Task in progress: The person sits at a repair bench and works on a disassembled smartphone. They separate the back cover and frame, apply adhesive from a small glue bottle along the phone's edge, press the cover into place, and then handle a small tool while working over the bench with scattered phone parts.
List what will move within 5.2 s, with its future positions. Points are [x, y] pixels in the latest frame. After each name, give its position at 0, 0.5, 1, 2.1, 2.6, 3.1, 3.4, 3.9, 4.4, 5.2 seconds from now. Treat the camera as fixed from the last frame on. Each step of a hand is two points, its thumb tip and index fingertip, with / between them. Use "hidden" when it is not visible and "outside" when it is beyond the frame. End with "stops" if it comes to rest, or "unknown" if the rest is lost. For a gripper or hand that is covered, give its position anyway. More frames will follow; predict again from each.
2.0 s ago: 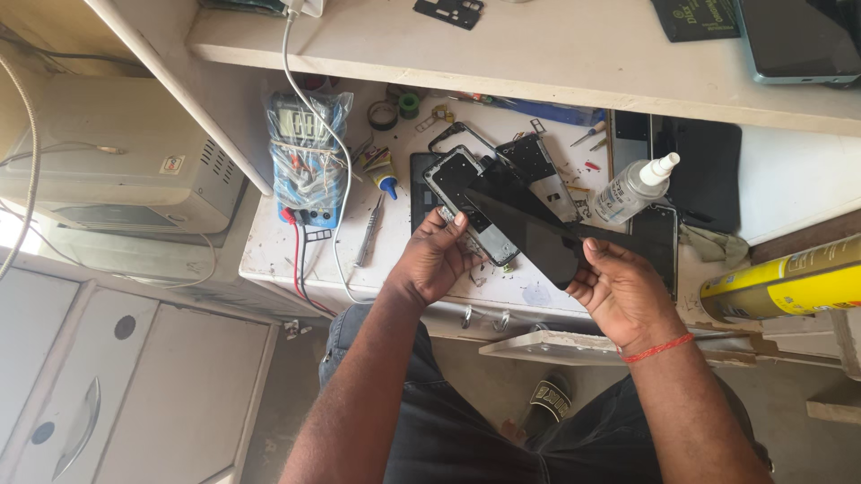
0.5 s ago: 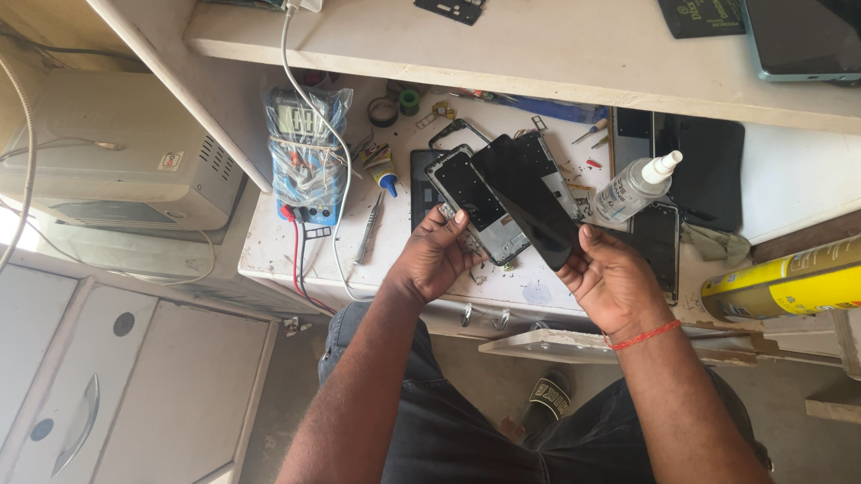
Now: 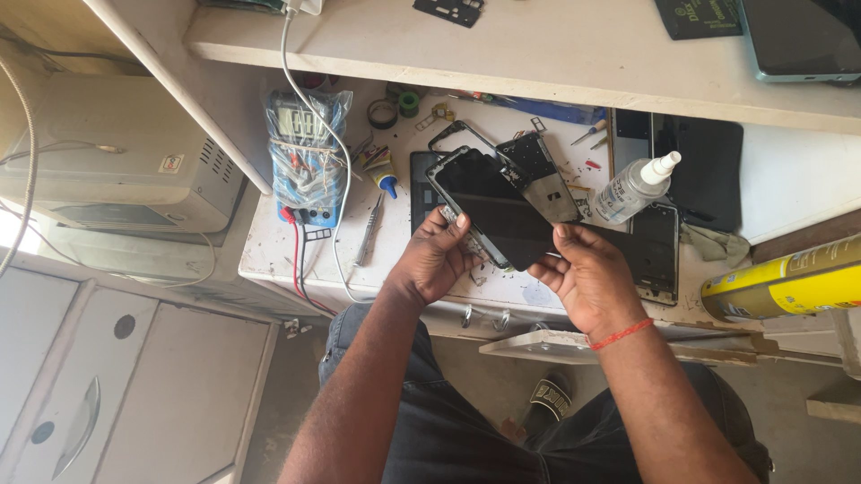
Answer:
phone chassis with circuit board: [475, 215] [477, 215] [480, 212] [486, 211] [487, 210] [495, 210] [469, 233] [469, 236] [472, 235] [476, 245]
left hand: [463, 219]/[462, 213] [465, 225]/[465, 215] [471, 222]/[464, 213] [467, 226]/[471, 212] [467, 224]/[467, 216] [441, 199]/[484, 205] [385, 194]/[477, 196] [400, 189]/[481, 199] [417, 188]/[487, 197] [417, 191]/[492, 201]
right hand: [561, 232]/[555, 230] [551, 230]/[544, 229] [545, 229]/[544, 219] [543, 249]/[543, 226] [540, 248]/[544, 232] [527, 255]/[538, 239] [502, 278]/[497, 258] [474, 285]/[473, 252] [476, 266]/[464, 237] [478, 249]/[471, 224]

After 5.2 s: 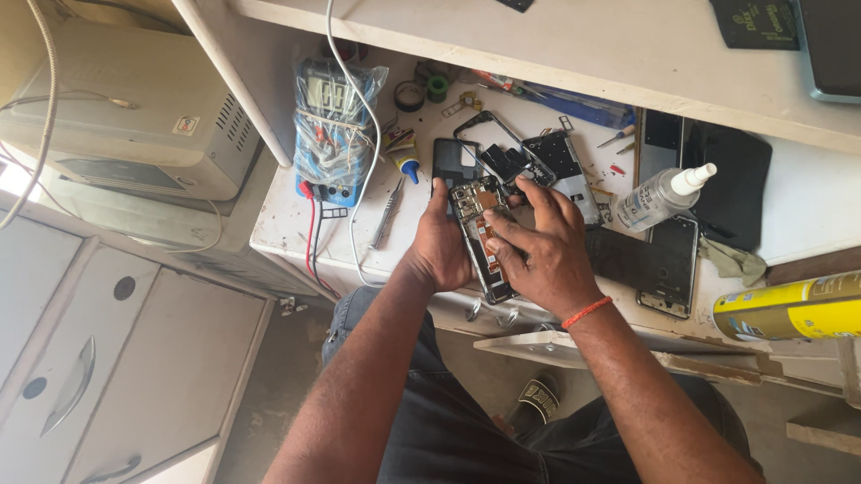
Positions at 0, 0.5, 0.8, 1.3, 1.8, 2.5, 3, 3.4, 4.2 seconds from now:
left hand: [435, 178]/[509, 196] [448, 173]/[522, 204] [450, 173]/[523, 205] [449, 177]/[520, 204] [446, 175]/[511, 202] [447, 182]/[505, 195] [455, 188]/[505, 197] [455, 186]/[504, 197] [441, 176]/[509, 191]
right hand: [492, 244]/[488, 218] [496, 238]/[488, 215] [495, 234]/[495, 220] [493, 241]/[498, 228] [492, 247]/[502, 244] [485, 244]/[496, 242] [483, 246]/[492, 230] [483, 248]/[484, 227] [495, 301]/[523, 260]

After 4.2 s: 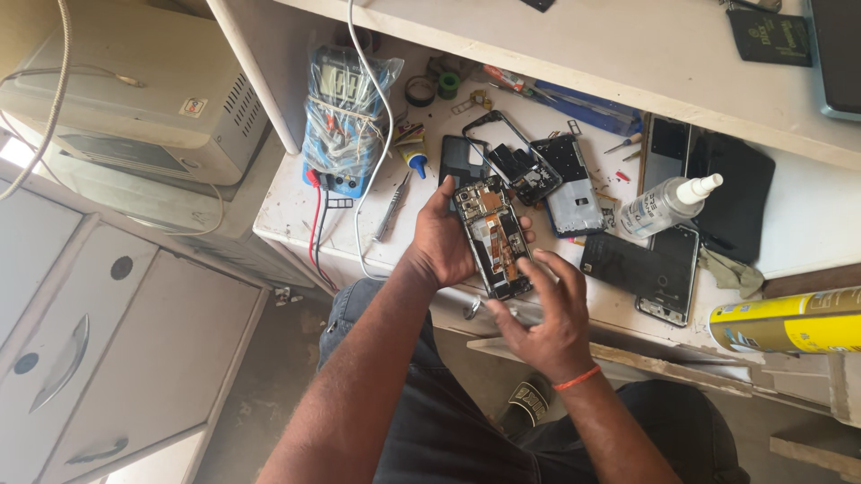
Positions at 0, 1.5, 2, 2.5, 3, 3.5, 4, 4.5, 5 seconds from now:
black phone display panel: hidden [495, 238] [464, 231] [467, 234] [474, 233] [479, 232] [472, 230] [468, 227] [558, 219]
phone chassis with circuit board: [494, 239] [544, 217] [553, 206] [512, 220] [510, 218] [510, 218] hidden hidden hidden
blue-edged phone midframe with silver plate: [566, 186] [566, 186] [566, 186] [566, 186] [566, 186] [589, 181] [514, 210] [511, 205] [505, 212]
left hand: [447, 172]/[513, 191] [479, 209]/[505, 210] [445, 202]/[482, 201] [440, 200]/[488, 201] [447, 186]/[498, 193] [443, 171]/[499, 177] [412, 170]/[470, 174] [401, 170]/[473, 176] [395, 173]/[493, 182]
right hand: [495, 300]/[526, 260] [591, 247]/[563, 228] [560, 246]/[568, 224] [500, 262]/[520, 221] [566, 231]/[603, 206] [584, 219]/[585, 215] [538, 247]/[528, 238] [504, 262]/[511, 253] [582, 266]/[566, 246]

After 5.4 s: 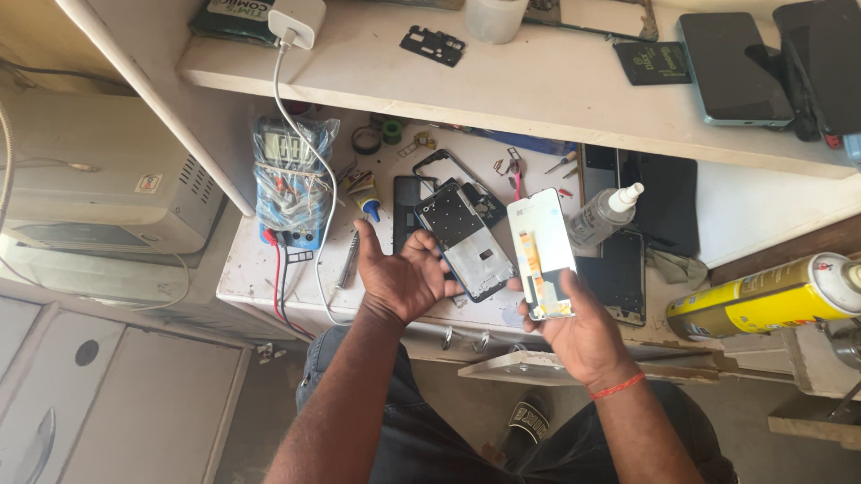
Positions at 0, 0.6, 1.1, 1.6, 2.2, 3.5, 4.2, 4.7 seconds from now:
black phone display panel: [543, 254] [535, 242] [508, 246] [472, 240] [465, 240] [467, 240] [470, 240] [462, 249]
blue-edged phone midframe with silver plate: [465, 242] [469, 243] [466, 240] [463, 245] [459, 245] [463, 244] [467, 243] [449, 257]
left hand: [351, 221]/[423, 247] [355, 220]/[433, 245] [357, 219]/[436, 243] [360, 219]/[437, 245] [388, 222]/[419, 257] [443, 250]/[429, 239] [439, 242]/[447, 217] [423, 226]/[454, 216]
right hand: [571, 275]/[535, 261] [531, 283]/[547, 234] [512, 295]/[536, 241] [469, 280]/[490, 225] [471, 287]/[502, 229] [502, 287]/[507, 268] [489, 294]/[512, 265] [502, 297]/[495, 270]

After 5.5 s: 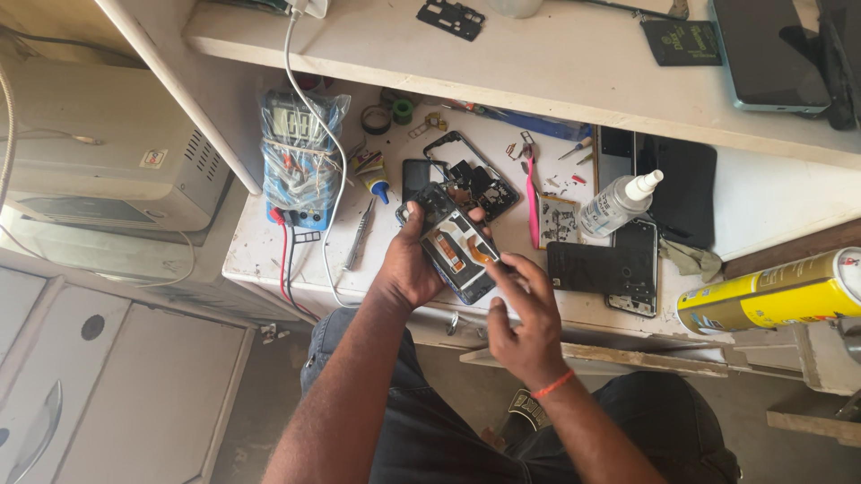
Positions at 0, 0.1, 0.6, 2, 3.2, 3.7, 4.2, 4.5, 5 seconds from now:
black phone display panel: [456, 249] [460, 250] [464, 276] [446, 240] [434, 234] [446, 236] [457, 236] [454, 238] [449, 239]
blue-edged phone midframe with silver plate: [451, 243] [455, 244] [459, 269] [445, 234] [432, 229] [444, 229] [455, 228] [452, 230] [448, 230]
left hand: [408, 199]/[459, 193] [411, 200]/[461, 195] [435, 216]/[454, 203] [423, 215]/[453, 209] [402, 217]/[443, 204] [405, 204]/[455, 196] [449, 252]/[460, 201] [462, 247]/[460, 204] [456, 232]/[451, 204]
right hand: [497, 301]/[491, 265] [503, 289]/[517, 256] [506, 294]/[504, 287] [515, 238]/[515, 237] [501, 249]/[506, 229] [543, 293]/[551, 277] [574, 306]/[570, 315] [575, 292]/[566, 302] [579, 294]/[572, 300]

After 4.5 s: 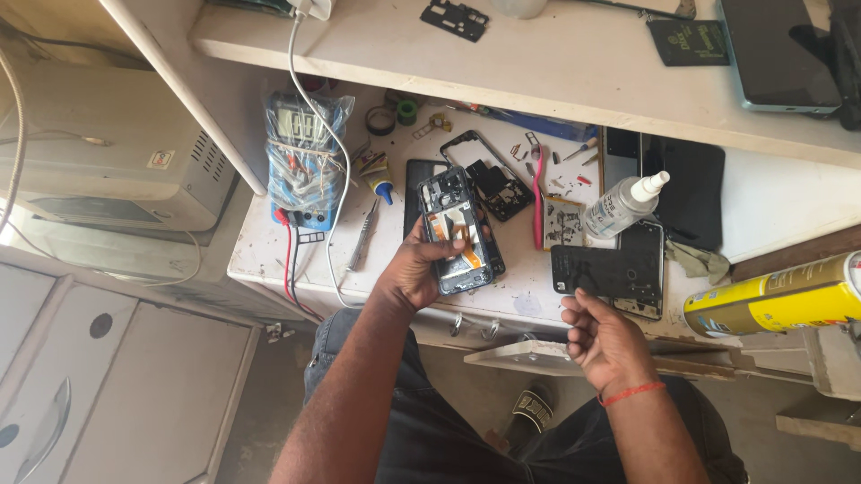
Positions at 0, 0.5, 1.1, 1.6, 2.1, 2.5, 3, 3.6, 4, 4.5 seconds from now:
blue phone back cover with dark inside: [605, 272] [611, 273] [524, 248] [470, 234] [502, 235] [474, 263] [454, 243] [452, 235] stops
left hand: [466, 247]/[464, 205] [460, 232]/[455, 205] [458, 229]/[464, 205] [456, 257]/[458, 214] [455, 216]/[468, 209] [446, 218]/[463, 213] [421, 200]/[472, 206] [402, 196]/[468, 198] [404, 196]/[472, 199] [410, 199]/[470, 199]
right hand: [580, 294]/[571, 303] [584, 295]/[577, 301] [523, 292]/[532, 300] [468, 281]/[489, 278] [490, 280]/[517, 265] [469, 309]/[488, 285] [446, 294]/[464, 257] [451, 275]/[468, 245] [446, 287]/[472, 239] [445, 278]/[469, 230]

